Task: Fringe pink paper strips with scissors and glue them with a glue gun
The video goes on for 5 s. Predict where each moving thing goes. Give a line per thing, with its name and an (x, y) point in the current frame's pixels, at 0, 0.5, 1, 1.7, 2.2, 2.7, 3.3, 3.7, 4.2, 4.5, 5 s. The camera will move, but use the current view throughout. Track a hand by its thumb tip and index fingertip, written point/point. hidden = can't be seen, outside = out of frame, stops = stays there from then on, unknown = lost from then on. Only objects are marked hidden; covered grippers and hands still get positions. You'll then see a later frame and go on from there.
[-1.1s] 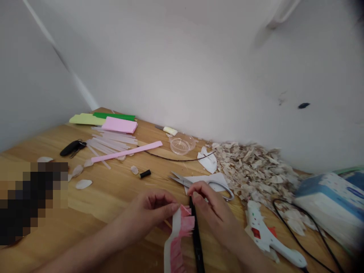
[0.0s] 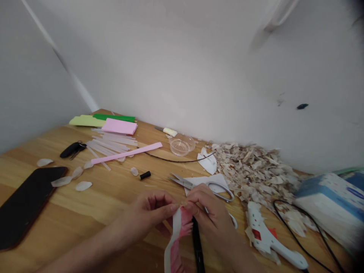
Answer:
pink and white fringed paper strip: (177, 237) (177, 237) (175, 237) (175, 237) (174, 238) (177, 235) (178, 232) (181, 228) (177, 218) stops
left hand: (185, 206)/(178, 215) (185, 205)/(181, 216) (187, 206)/(179, 217) (187, 205)/(180, 217) (187, 206)/(179, 218) (187, 205)/(180, 216) (184, 203)/(180, 214) (179, 198)/(180, 205) (173, 186)/(174, 197) (173, 191)/(172, 203) (175, 194)/(175, 204)
right hand: (186, 200)/(189, 212) (191, 198)/(185, 211) (185, 201)/(187, 214) (185, 201)/(187, 216) (183, 203)/(185, 215) (188, 202)/(185, 207) (195, 191)/(184, 201) (192, 198)/(187, 203) (202, 184)/(197, 192) (208, 206)/(177, 208) (191, 206)/(184, 209)

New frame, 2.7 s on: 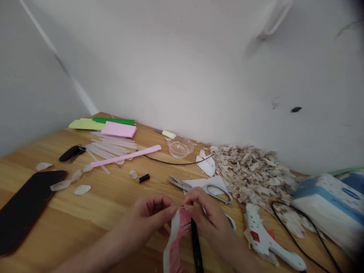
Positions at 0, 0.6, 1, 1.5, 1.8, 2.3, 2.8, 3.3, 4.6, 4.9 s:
pink and white fringed paper strip: (176, 238) (177, 235) (180, 231) (176, 221) (171, 222) (174, 223) (176, 224) (179, 227) (180, 230) (180, 230)
left hand: (185, 207)/(179, 219) (182, 206)/(179, 217) (178, 201)/(179, 208) (172, 189)/(173, 200) (172, 194)/(171, 205) (173, 197)/(173, 207) (178, 207)/(169, 202) (179, 211)/(168, 205) (181, 215)/(172, 211) (181, 215)/(171, 211)
right hand: (187, 205)/(184, 209) (194, 194)/(183, 204) (190, 200)/(185, 206) (200, 187)/(195, 195) (206, 209)/(175, 210) (189, 209)/(183, 212) (189, 203)/(184, 211) (190, 205)/(186, 210) (190, 211)/(190, 217) (193, 208)/(189, 212)

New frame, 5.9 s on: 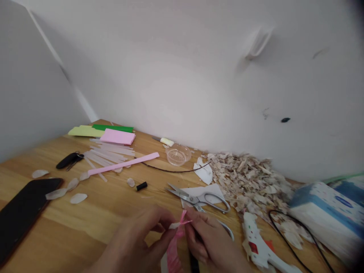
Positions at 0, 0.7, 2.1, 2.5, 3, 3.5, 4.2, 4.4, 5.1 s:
pink and white fringed paper strip: (174, 245) (174, 244) (179, 239) stops
left hand: (174, 229)/(175, 230) (179, 226)/(175, 227) (181, 219)/(173, 232) (180, 218)/(173, 232) (181, 218)/(174, 232) (179, 217)/(175, 230) (179, 218)/(176, 229) (180, 219)/(176, 229) (179, 221)/(175, 239)
right hand: (188, 203)/(192, 242) (188, 209)/(186, 230) (187, 207)/(191, 233) (185, 210)/(190, 232) (186, 211)/(191, 234) (185, 213)/(190, 232) (185, 209)/(186, 229) (185, 212)/(190, 232) (186, 215)/(190, 235)

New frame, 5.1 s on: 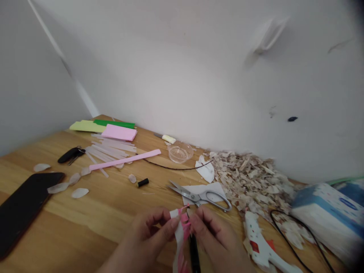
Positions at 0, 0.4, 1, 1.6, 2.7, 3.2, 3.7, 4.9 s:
left hand: (182, 218)/(177, 236) (182, 216)/(176, 234) (184, 218)/(187, 235) (184, 222)/(182, 240) (185, 220)/(182, 239) (187, 223)/(180, 240) (184, 220)/(175, 241) (182, 225)/(177, 245)
right hand: (188, 212)/(192, 232) (188, 214)/(192, 236) (187, 210)/(188, 231) (187, 211)/(188, 232) (185, 212)/(190, 235) (184, 214)/(188, 237) (184, 217)/(189, 239) (182, 215)/(185, 237)

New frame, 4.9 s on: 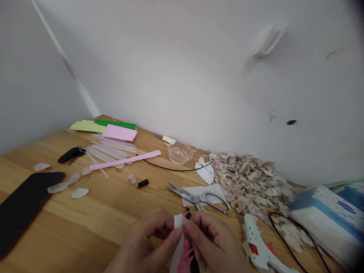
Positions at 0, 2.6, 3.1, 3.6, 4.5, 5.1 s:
pink and white fringed paper strip: (183, 246) (180, 237) (182, 241) (182, 236) (185, 239) (178, 243)
left hand: (182, 227)/(177, 246) (179, 211)/(174, 223) (180, 214)/(174, 227) (180, 213)/(175, 226) (183, 220)/(179, 234) (181, 219)/(175, 231)

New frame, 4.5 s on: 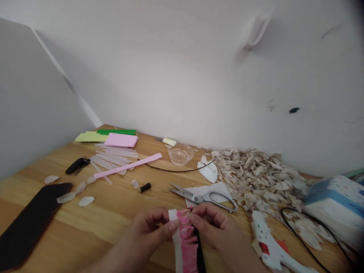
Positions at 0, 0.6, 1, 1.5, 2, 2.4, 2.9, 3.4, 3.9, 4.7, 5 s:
pink and white fringed paper strip: (184, 241) (179, 245) (179, 245) (176, 246) (175, 246) (176, 248) (173, 253) (175, 247) (174, 246) (174, 251) (173, 247)
left hand: (181, 222)/(179, 235) (180, 220)/(176, 233) (179, 218)/(175, 232) (181, 221)/(175, 234) (182, 221)/(174, 237) (176, 222)/(174, 235) (169, 238)/(178, 229) (174, 222)/(176, 228) (176, 215)/(174, 229) (176, 224)/(176, 234) (176, 221)/(177, 231)
right hand: (187, 213)/(189, 221) (190, 208)/(194, 240) (184, 211)/(186, 235) (187, 216)/(188, 239) (189, 215)/(192, 241) (190, 206)/(194, 233) (185, 207)/(189, 239) (186, 207)/(185, 230) (185, 205)/(186, 228) (190, 208)/(181, 208) (189, 208)/(177, 219)

